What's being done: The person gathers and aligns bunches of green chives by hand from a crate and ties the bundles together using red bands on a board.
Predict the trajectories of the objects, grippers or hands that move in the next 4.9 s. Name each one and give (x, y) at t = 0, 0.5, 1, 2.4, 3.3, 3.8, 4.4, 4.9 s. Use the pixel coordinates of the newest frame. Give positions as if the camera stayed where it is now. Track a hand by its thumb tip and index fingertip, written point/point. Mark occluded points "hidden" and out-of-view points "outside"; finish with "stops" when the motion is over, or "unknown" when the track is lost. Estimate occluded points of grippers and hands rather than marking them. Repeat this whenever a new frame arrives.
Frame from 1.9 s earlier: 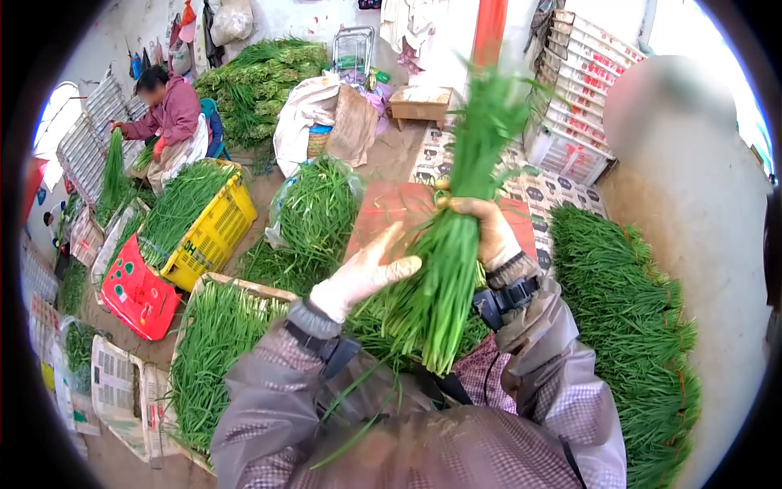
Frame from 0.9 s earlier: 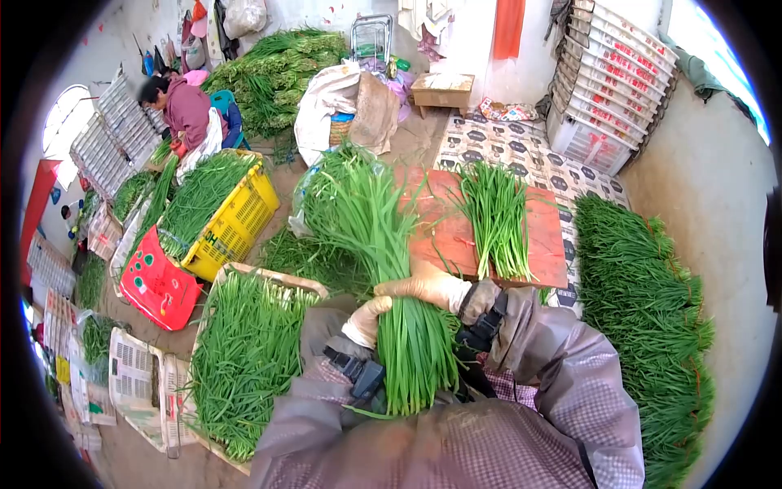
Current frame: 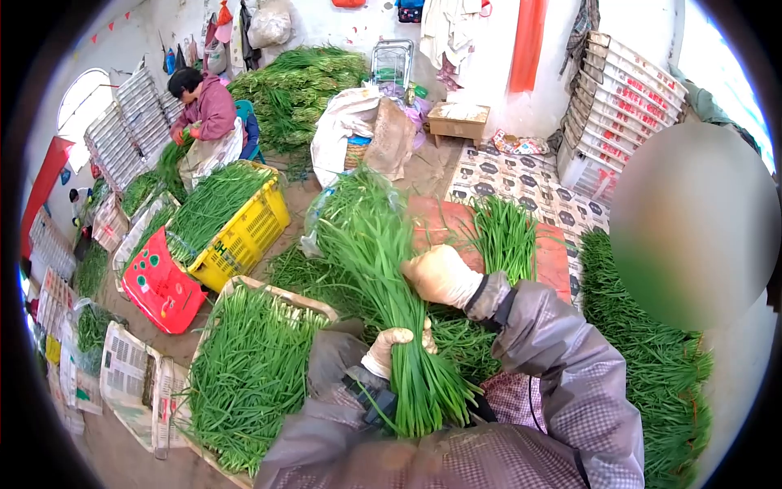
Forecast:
large bunch of green chives: (393, 312) (403, 320) (402, 317) (409, 311) (410, 313) (411, 317) (407, 314) (406, 312)
right hand: (415, 277)/(418, 275) (381, 231)/(391, 207) (408, 221)/(388, 212) (385, 213)/(370, 212) (396, 211)/(397, 206) (400, 234)/(403, 231) (411, 274)/(411, 274) (418, 230)/(412, 224)

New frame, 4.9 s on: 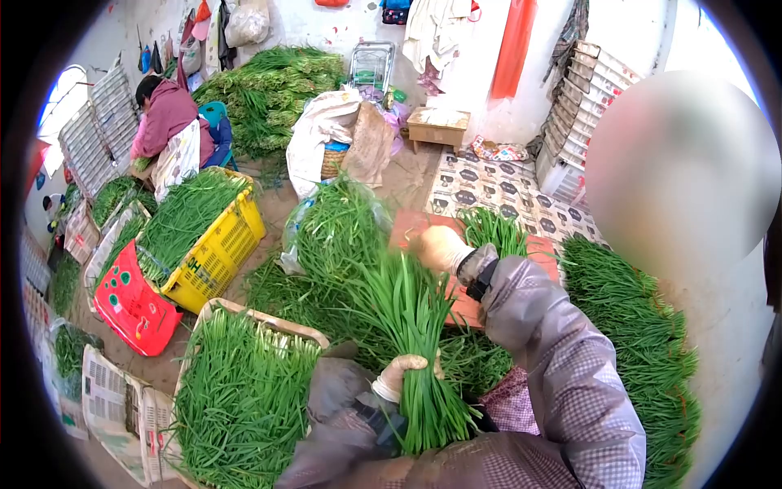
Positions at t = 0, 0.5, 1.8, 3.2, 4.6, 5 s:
large bunch of green chives: (415, 345) (417, 345) (413, 356) (398, 330) (490, 310) (566, 255)
left hand: (421, 361)/(438, 353) (423, 364)/(439, 356) (419, 367)/(437, 356) (382, 303)/(399, 287) (505, 314)/(497, 298) (575, 238)/(557, 239)
right hand: (419, 252)/(412, 246) (421, 231)/(417, 229) (428, 304)/(422, 297) (451, 387)/(448, 325) (497, 332)/(471, 318) (572, 250)/(550, 246)

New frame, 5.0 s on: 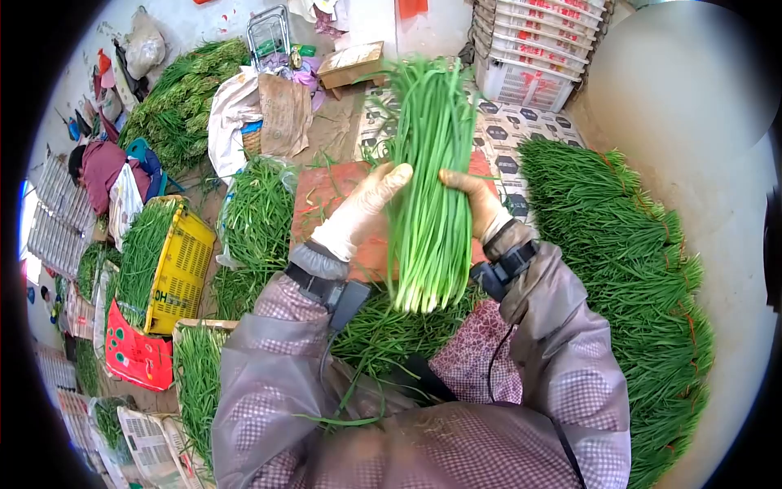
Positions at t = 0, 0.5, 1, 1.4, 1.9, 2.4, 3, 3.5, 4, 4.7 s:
large bunch of green chives: (433, 186) (418, 199) (421, 203) (422, 203) (423, 201) (424, 201) (442, 191) (436, 192) (440, 191) (428, 208)
small bunch of green chives: hidden hidden hidden (510, 213) (510, 213) (510, 213) (500, 221) (494, 222) (515, 234) (596, 200)
left hand: (406, 167)/(418, 165) (429, 238)/(397, 227) (442, 250)/(386, 232) (442, 249)/(386, 235) (436, 253)/(385, 229) (431, 255)/(389, 229) (433, 254)/(406, 228) (430, 254)/(405, 227) (440, 251)/(403, 228) (435, 250)/(379, 232)
right hand: (444, 175)/(418, 176) (410, 208)/(419, 205) (453, 177)/(464, 169) (449, 254)/(452, 257) (444, 259)/(444, 256) (533, 241)/(529, 246) (487, 249)/(518, 248) (498, 259)/(508, 249) (509, 263)/(505, 260) (575, 251)/(563, 215)

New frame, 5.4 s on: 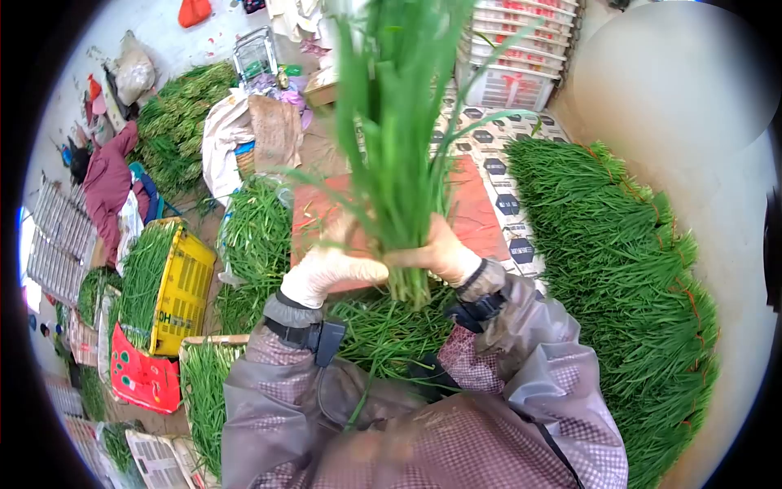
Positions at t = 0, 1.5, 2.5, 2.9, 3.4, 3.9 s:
small bunch of green chives: (397, 159) (199, 332) (191, 368) (195, 361) (192, 358) (202, 344)
left hand: (383, 270)/(381, 204) (161, 327)/(168, 339) (156, 366)/(158, 366) (159, 354)/(164, 360) (157, 349)/(161, 354) (172, 334)/(173, 335)
right hand: (386, 259)/(375, 217) (283, 347)/(288, 351) (383, 355)/(394, 347) (261, 370)/(264, 359) (382, 342)/(385, 337) (305, 374)/(317, 379)

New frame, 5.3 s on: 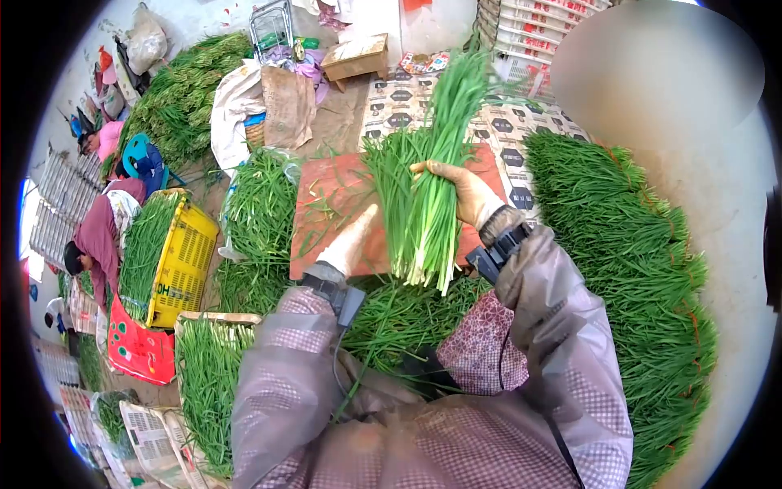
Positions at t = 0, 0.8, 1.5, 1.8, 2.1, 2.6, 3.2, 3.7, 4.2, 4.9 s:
large bunch of green chives: (397, 196) (418, 194) (425, 196) (427, 195) (420, 217) (425, 197) (420, 192) (419, 193) (414, 191) (408, 186)
red tying band: hidden hidden hidden hidden hidden hidden hidden (468, 211) (438, 183) (380, 214)
left hand: (371, 206)/(390, 204) (429, 237)/(376, 216) (430, 237)/(379, 215) (442, 242)/(383, 212) (438, 243)/(392, 213) (433, 243)/(381, 220) (437, 247)/(384, 221) (434, 247)/(384, 220) (432, 248)/(383, 220) (392, 240)/(377, 224)
right hand: (432, 163)/(416, 169) (430, 167)/(455, 139) (438, 235)/(440, 242) (445, 224)/(446, 231) (405, 128)/(390, 128) (467, 257)/(469, 264) (453, 241)/(456, 236) (465, 218)/(462, 221) (438, 196)/(434, 200) (389, 218)/(388, 218)

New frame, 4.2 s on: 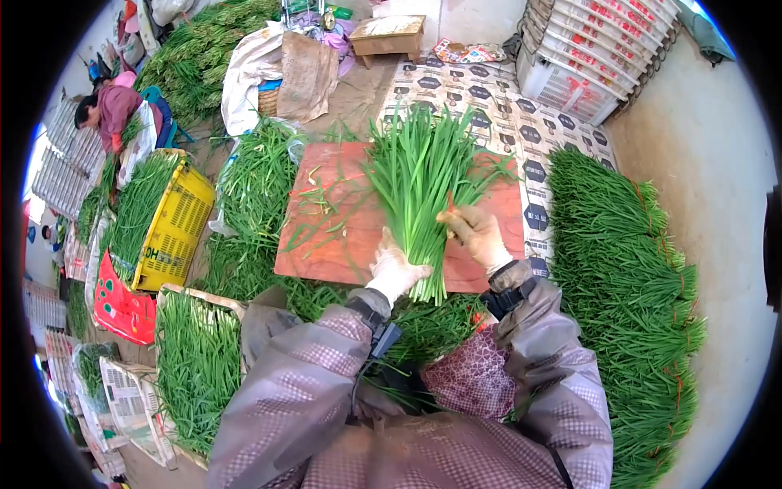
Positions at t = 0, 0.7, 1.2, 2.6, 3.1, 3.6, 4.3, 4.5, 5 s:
large bunch of green chives: (422, 202) (415, 195) (413, 196) (414, 193) (402, 211) (398, 212) (397, 214) (394, 214) (406, 212)
red tying band: (450, 204) (379, 223) (380, 228) hidden (374, 251) (371, 249) (372, 248) (375, 253) hidden
left hand: (430, 271)/(381, 229) (387, 255)/(374, 231) (378, 236)/(373, 237) (393, 241)/(398, 229) (369, 262)/(367, 256) (372, 259)/(369, 256) (374, 259)/(376, 255) (367, 253)/(367, 252) (409, 289)/(390, 272)
right hand: (446, 220)/(441, 222) (388, 229)/(387, 228) (386, 230)/(390, 231) (381, 240)/(371, 232) (378, 251)/(381, 246) (375, 254)/(381, 254) (376, 255)/(379, 252) (366, 252)/(368, 242) (376, 245)/(377, 250)

